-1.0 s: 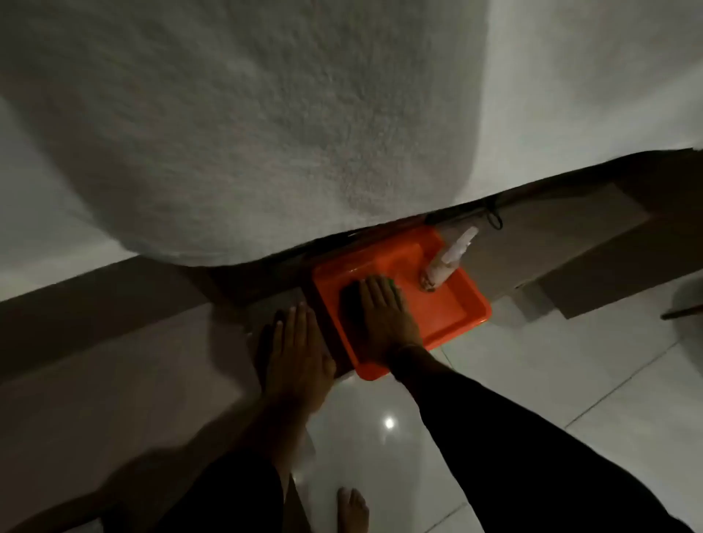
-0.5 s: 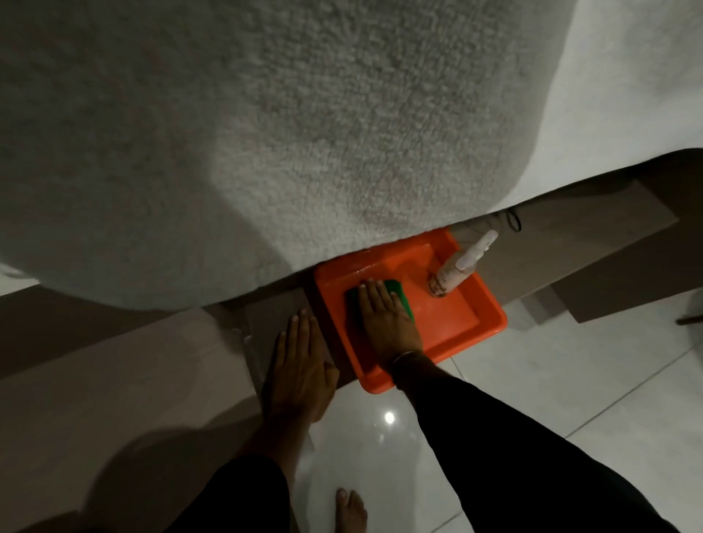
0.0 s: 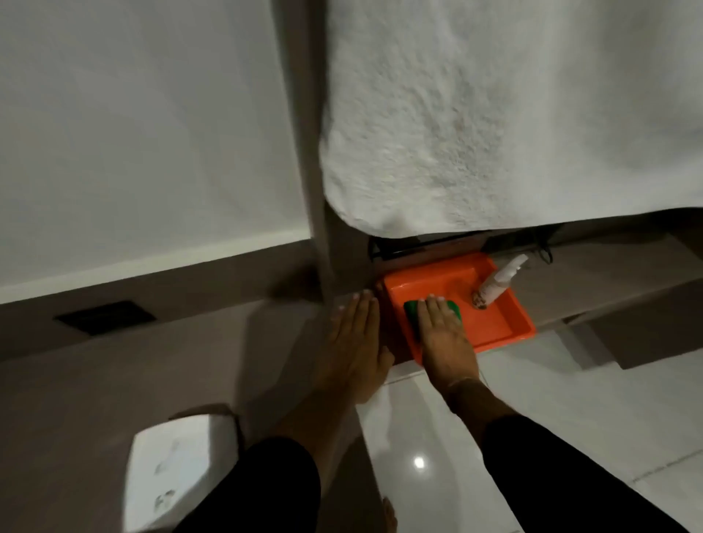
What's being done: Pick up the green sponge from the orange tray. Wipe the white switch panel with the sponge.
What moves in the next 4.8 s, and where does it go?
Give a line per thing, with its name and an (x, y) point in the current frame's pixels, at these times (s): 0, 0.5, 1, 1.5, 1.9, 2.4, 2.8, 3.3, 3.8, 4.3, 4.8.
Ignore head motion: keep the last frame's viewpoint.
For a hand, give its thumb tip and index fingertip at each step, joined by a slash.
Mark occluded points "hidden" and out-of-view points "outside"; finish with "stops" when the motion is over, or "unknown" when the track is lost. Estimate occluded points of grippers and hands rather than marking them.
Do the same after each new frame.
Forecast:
green sponge: (432, 316) (307, 412) (159, 473) (168, 444) (172, 450) (163, 476) (168, 480) (202, 517) (215, 457) (190, 449) (164, 457)
left hand: (385, 350)/(369, 304) (130, 518)/(103, 419) (181, 532)/(140, 452) (179, 510)/(158, 454) (177, 519)/(152, 460) (173, 515)/(161, 458) (169, 520)/(157, 455) (169, 521)/(153, 452) (167, 516)/(154, 451) (170, 512)/(154, 448) (167, 518)/(146, 448)
right hand: (431, 334)/(427, 303) (321, 464)/(306, 398) (161, 527)/(158, 449) (153, 498)/(163, 422) (157, 513)/(151, 439) outside/(137, 467) outside/(145, 472) outside/(174, 499) (220, 512)/(195, 442) (184, 508)/(162, 437) (157, 518)/(140, 444)

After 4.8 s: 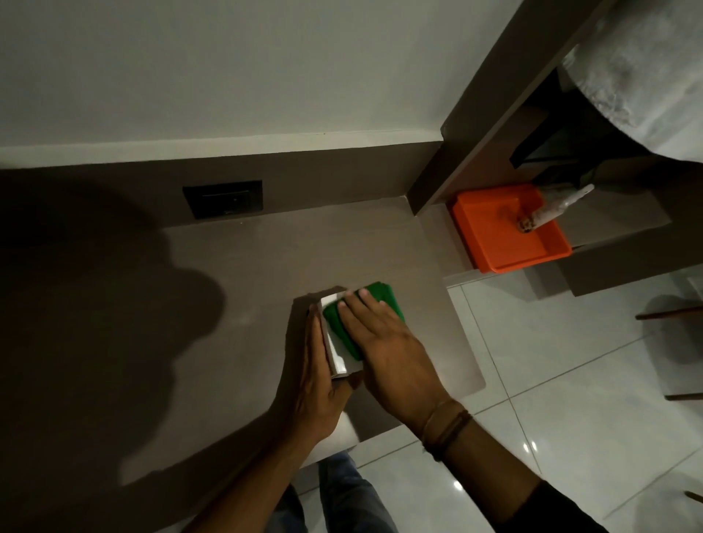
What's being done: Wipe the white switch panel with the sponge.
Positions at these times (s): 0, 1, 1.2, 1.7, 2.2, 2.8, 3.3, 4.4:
green sponge: (361, 318) (424, 335) (402, 326) (387, 335) (387, 317) (398, 348) (401, 342) (519, 248)
left hand: (365, 365)/(315, 317) (389, 359)/(366, 310) (383, 362)/(366, 311) (386, 360)/(365, 309) (384, 360)/(368, 309) (382, 359)/(364, 310) (379, 361)/(365, 311) (507, 285)/(488, 247)
right hand: (361, 363)/(344, 305) (421, 356)/(425, 315) (404, 350)/(407, 308) (390, 356)/(395, 311) (392, 339)/(392, 299) (401, 371)/(403, 327) (404, 356)/(407, 314) (524, 275)/(525, 240)

